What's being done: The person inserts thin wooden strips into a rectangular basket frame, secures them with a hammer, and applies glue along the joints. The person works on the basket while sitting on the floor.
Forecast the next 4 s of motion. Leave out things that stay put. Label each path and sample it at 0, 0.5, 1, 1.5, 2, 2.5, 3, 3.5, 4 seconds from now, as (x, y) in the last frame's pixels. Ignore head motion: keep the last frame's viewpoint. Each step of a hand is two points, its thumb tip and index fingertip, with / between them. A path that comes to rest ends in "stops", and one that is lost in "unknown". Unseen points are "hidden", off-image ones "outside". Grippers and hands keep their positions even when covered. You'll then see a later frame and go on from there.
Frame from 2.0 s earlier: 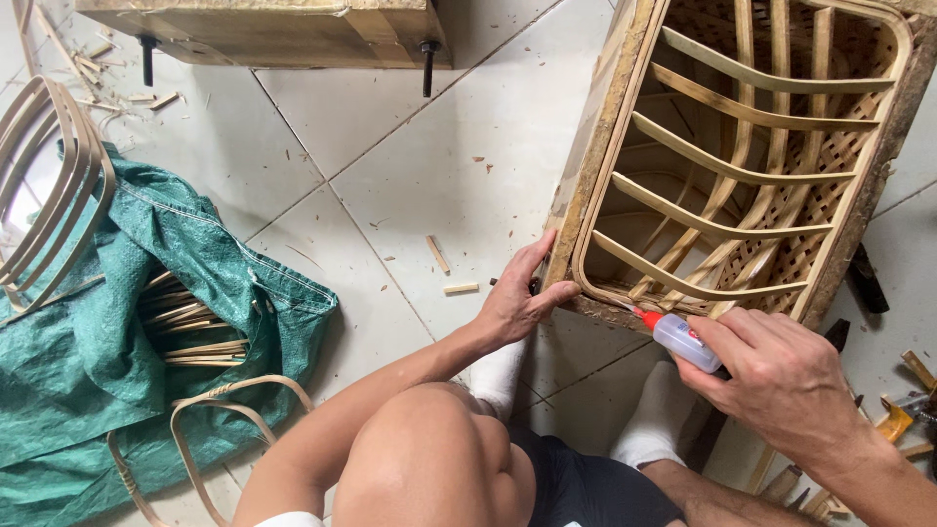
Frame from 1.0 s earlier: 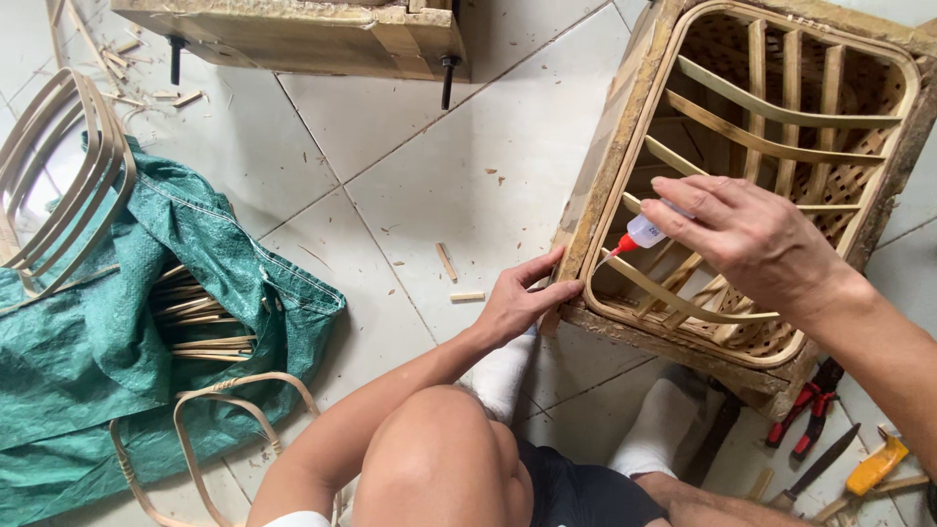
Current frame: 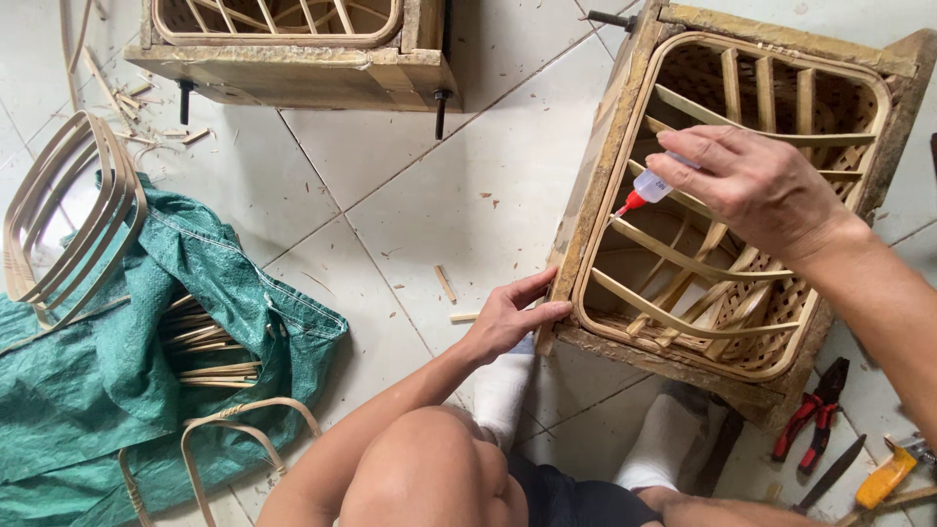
small glue bottle with red nozzle: (654, 183) (654, 167) (663, 152) (707, 88) (693, 85) (701, 53) (710, 34) (715, 14) (789, 33)
right hand: (687, 168)/(655, 157) (685, 151)/(656, 140) (696, 137)/(667, 124) (729, 63)/(712, 59) (730, 54)/(702, 52) (733, 28)/(711, 18) (746, 7)/(727, 1) outside (801, 37)/(816, 12)

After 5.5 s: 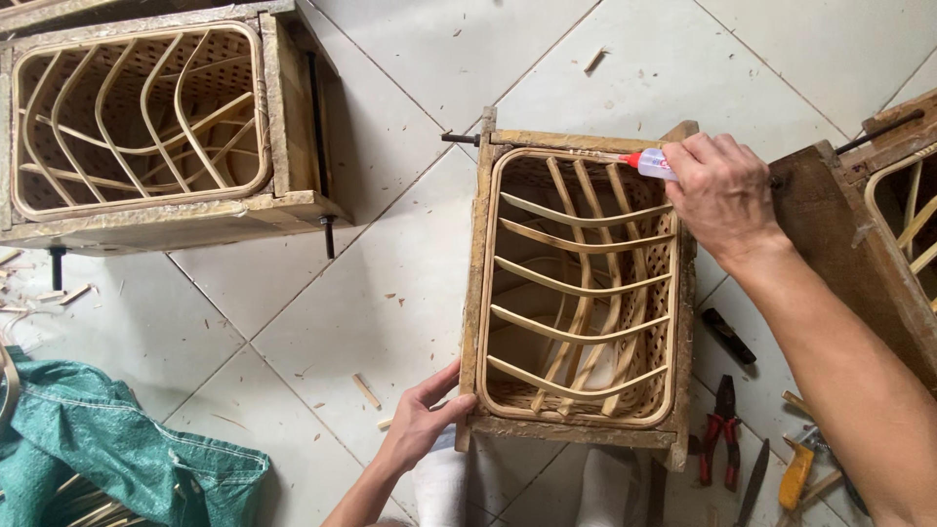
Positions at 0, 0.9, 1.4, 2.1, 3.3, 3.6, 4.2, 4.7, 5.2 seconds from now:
small glue bottle with red nozzle: (654, 164) (705, 237) (704, 249) (697, 305) (687, 390) (701, 445) (696, 444) (679, 443) (649, 435)
left hand: (470, 399)/(464, 358) (458, 385)/(454, 349) (456, 383)/(452, 349) (458, 384)/(454, 348) (460, 377)/(458, 344) (458, 375)/(456, 342) (486, 415)/(459, 343) stops
right hand: (673, 173)/(675, 155) (713, 235)/(696, 236) (720, 244)/(696, 245) (715, 303)/(692, 314) (700, 392)/(681, 400) (708, 451)/(693, 453) (700, 464)/(710, 429) (690, 467)/(694, 431) (662, 458)/(664, 421)

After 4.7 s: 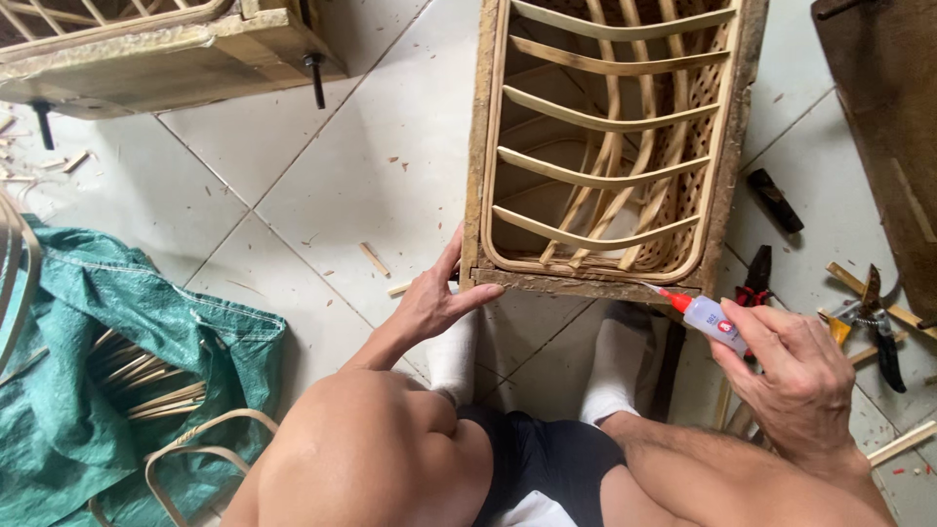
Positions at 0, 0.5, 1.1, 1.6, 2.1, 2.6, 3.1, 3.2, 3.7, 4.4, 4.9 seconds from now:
small glue bottle with red nozzle: (710, 319) (677, 310) (642, 311) (597, 307) (569, 301) (582, 170) (525, 171) (525, 169) (566, 37) outside (885, 149)
left hand: (498, 291)/(468, 216) (499, 294)/(464, 220) (498, 296)/(461, 221) (497, 297)/(460, 220) (497, 297)/(462, 220) (498, 300)/(464, 222) (500, 302)/(464, 221) (500, 302)/(465, 221) (499, 299)/(462, 220) (500, 304)/(464, 223) (398, 239)/(406, 221)
right hand: (719, 343)/(731, 305) (688, 334)/(696, 294) (650, 333)/(656, 293) (602, 327)/(608, 290) (581, 320)/(590, 291) (617, 173)/(594, 140) (554, 160)/(520, 145) (555, 159)/(521, 143) (592, 20)/(566, 2) outside (838, 156)/(860, 147)

